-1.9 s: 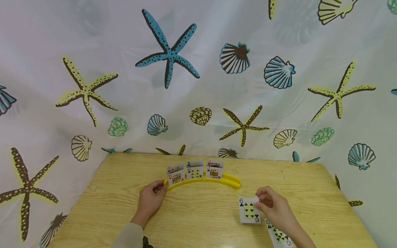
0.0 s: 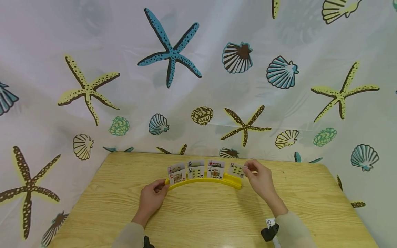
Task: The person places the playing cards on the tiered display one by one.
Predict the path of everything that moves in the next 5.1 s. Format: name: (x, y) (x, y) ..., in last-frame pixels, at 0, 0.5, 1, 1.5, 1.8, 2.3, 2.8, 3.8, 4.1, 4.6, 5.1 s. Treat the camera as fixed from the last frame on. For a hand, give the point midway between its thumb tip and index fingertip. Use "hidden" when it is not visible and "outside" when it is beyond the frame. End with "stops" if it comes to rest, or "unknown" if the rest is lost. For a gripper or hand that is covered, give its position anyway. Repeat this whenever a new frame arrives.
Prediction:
ten of clubs playing card: (273, 227) (273, 227) (273, 227) (273, 227) (273, 227) (273, 227) (273, 227) (273, 227) (273, 227) (273, 227) (280, 234)
right hand: (229, 163) (227, 163) (226, 164) (226, 164) (225, 164) (226, 163) (233, 167) (249, 190) (253, 196) (256, 207) (257, 211)

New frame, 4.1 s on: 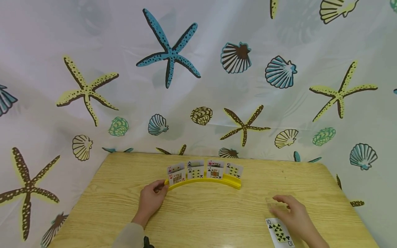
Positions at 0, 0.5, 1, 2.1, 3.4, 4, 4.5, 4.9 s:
ten of clubs playing card: (280, 233) (280, 233) (279, 233) (279, 231) (277, 231) (277, 231) (275, 230) (266, 211)
right hand: (253, 195) (256, 206) (256, 211) (256, 211) (255, 212) (255, 212) (256, 206) (252, 191)

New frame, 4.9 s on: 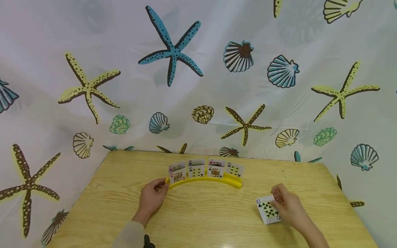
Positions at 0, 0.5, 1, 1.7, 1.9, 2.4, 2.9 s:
ten of clubs playing card: (269, 209) (251, 189) (243, 180) (236, 176) stops
right hand: (253, 190) (240, 179) (234, 172) (228, 169) (226, 169) stops

